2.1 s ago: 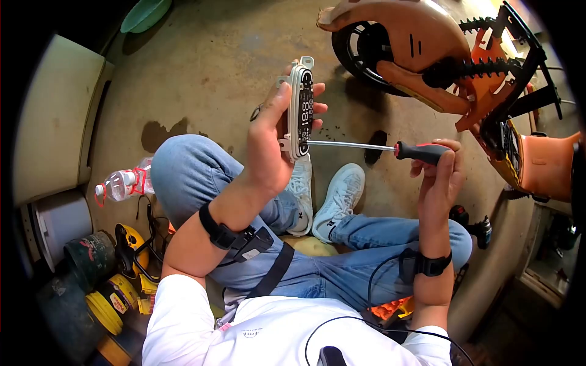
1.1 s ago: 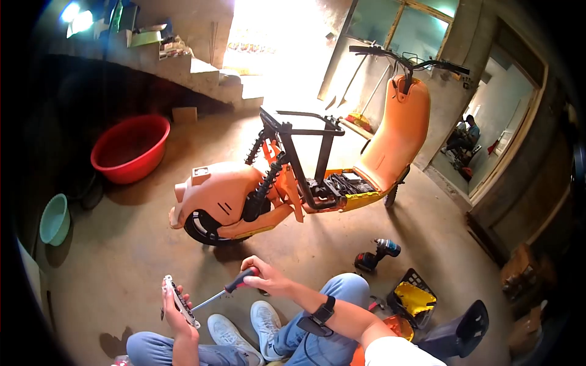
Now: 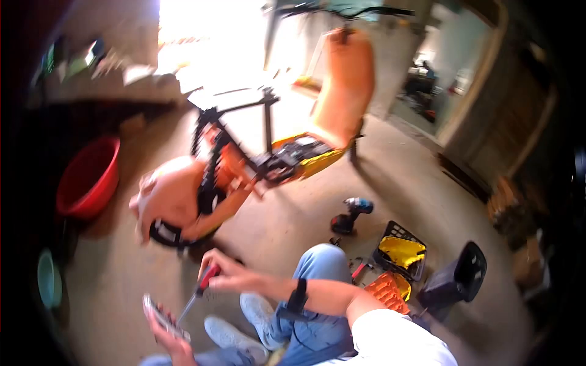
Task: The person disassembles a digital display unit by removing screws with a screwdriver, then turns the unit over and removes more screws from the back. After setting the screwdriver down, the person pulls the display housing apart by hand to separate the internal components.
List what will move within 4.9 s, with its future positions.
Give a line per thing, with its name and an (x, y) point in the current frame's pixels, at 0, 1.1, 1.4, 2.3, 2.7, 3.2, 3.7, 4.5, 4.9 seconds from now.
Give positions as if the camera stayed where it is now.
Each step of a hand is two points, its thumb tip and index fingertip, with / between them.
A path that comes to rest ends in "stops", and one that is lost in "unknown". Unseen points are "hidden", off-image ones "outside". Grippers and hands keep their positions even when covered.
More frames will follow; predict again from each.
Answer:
red and black screwdriver: (197, 294) (195, 295) (197, 294) (202, 291) (205, 273) (228, 277) (227, 281) (232, 282) (225, 279)
right hand: (211, 282)/(204, 264) (206, 276)/(198, 263) (208, 276)/(200, 261) (212, 275)/(206, 266) (218, 255)/(213, 250) (229, 272)/(227, 269) (229, 275)/(228, 273) (234, 276)/(233, 273) (229, 273)/(227, 269)

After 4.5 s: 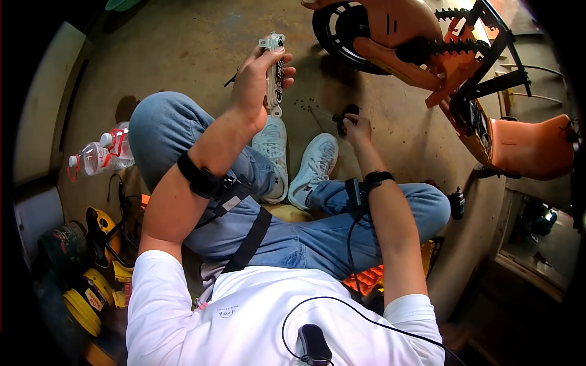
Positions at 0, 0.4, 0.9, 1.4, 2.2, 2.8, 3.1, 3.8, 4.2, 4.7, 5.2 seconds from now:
oval digital display unit: (276, 75) (277, 75) (281, 67) (288, 67) (289, 44) (297, 3) (303, 20) (305, 20) (308, 23) stops
red and black screwdriver: (335, 117) (337, 109) (405, 79) (395, 112) (377, 112) (391, 61) (390, 61) (377, 58) (376, 63) (385, 55) (379, 67)
left hand: (278, 47)/(282, 45) (275, 46)/(282, 44) (268, 38)/(296, 41) (275, 40)/(302, 39) (290, 32)/(297, 16) outside outside/(317, 5) (305, 3)/(315, 9) (306, 7)/(315, 12) unknown
right hand: (344, 117)/(345, 113) (347, 110)/(348, 106) (460, 95)/(446, 82) (467, 133)/(448, 107) (422, 120)/(413, 116) (442, 69)/(440, 63) (429, 73)/(438, 61) (409, 82)/(415, 60) (409, 83)/(413, 63) (415, 70)/(421, 55) (408, 81)/(412, 69)

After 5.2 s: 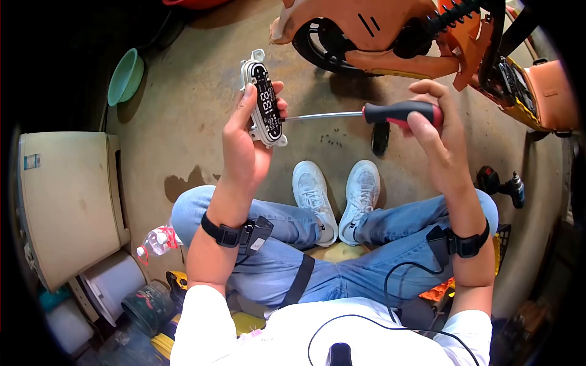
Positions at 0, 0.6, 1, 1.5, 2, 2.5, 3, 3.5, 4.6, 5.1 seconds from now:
oval digital display unit: (264, 100) (256, 113) (255, 113) (249, 116) (303, 139) (346, 159) (313, 131) (288, 127) (282, 135) (281, 134)
red and black screwdriver: (363, 113) (368, 118) (366, 123) (391, 130) (415, 140) (402, 144) (404, 139) (456, 132) (435, 108) (423, 108)
left hand: (248, 85)/(265, 77) (236, 96)/(257, 85) (236, 97)/(256, 86) (227, 97)/(250, 87) (304, 136)/(318, 126) (352, 160)/(359, 141) (322, 127)/(336, 122) (290, 116)/(302, 99) (309, 138)/(296, 97) (305, 133)/(297, 95)
right hand: (402, 120)/(407, 91) (416, 122)/(419, 92) (413, 126)/(416, 96) (445, 135)/(444, 100) (450, 110)/(453, 88) (381, 147)/(401, 113) (421, 105)/(420, 94) (526, 112)/(492, 93) (509, 104)/(478, 85) (498, 100)/(470, 83)

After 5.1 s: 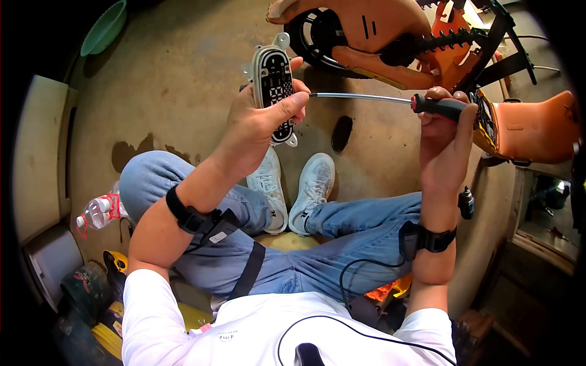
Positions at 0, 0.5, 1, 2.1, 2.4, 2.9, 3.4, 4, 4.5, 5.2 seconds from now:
oval digital display unit: (276, 93) (272, 92) (291, 106) (294, 104) (294, 103) (276, 88) (277, 81) (272, 84) (264, 89) (270, 88)
red and black screwdriver: (412, 102) (426, 102) (439, 103) (417, 108) (412, 105) (382, 94) (378, 91) (373, 103) (358, 111) (359, 105)
left hand: (306, 94)/(299, 62) (295, 79)/(290, 61) (304, 93)/(322, 80) (310, 96)/(314, 80) (309, 95)/(313, 80) (293, 83)/(301, 91) (293, 82)/(298, 89) (287, 87)/(291, 94) (273, 96)/(272, 99) (278, 95)/(282, 101)
right hand: (478, 107)/(457, 90) (486, 111)/(472, 94) (491, 121)/(471, 103) (488, 136)/(470, 103) (482, 132)/(469, 101) (446, 107)/(433, 84) (434, 96)/(424, 83) (426, 108)/(413, 99) (415, 117)/(404, 99) (396, 109)/(393, 99)

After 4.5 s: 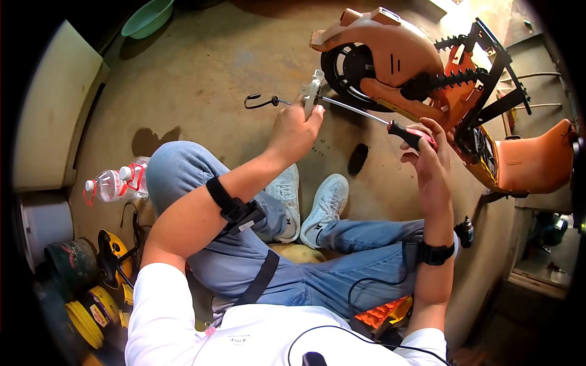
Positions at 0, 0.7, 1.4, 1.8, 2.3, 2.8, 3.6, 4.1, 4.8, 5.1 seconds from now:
right hand: (431, 130)/(422, 118) (415, 129)/(412, 123) (415, 118)/(409, 112) (416, 119)/(407, 112) (410, 127)/(408, 121) (407, 121)/(400, 120) (412, 121)/(405, 115) (414, 121)/(407, 117) (405, 127)/(403, 121) (406, 128)/(398, 126)

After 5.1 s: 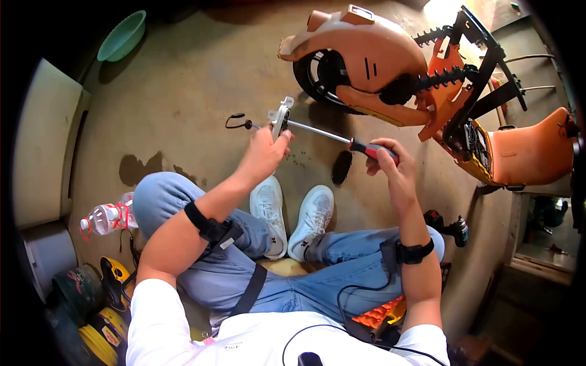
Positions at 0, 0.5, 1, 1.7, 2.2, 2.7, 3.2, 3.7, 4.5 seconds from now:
oval digital display unit: (280, 122) (283, 117) (267, 116) (267, 109) (265, 117) (270, 136) (280, 151) (273, 149) (270, 147)
red and black screwdriver: (351, 143) (357, 144) (345, 164) (332, 165) (329, 166) (354, 149) (379, 175) (367, 184) (368, 190)
left hand: (287, 129)/(288, 136) (291, 124)/(291, 128) (287, 123)/(285, 139) (282, 121)/(277, 113) (285, 121)/(275, 113) (289, 128)/(283, 119) (288, 133)/(295, 125) (284, 136)/(289, 123) (285, 143)/(288, 126)
right hand: (379, 150)/(372, 146) (388, 152)/(378, 147) (351, 165)/(357, 158) (335, 165)/(340, 158) (332, 164)/(339, 158) (372, 155)/(372, 146) (406, 196)/(404, 179) (396, 206)/(394, 187) (394, 215)/(397, 193)

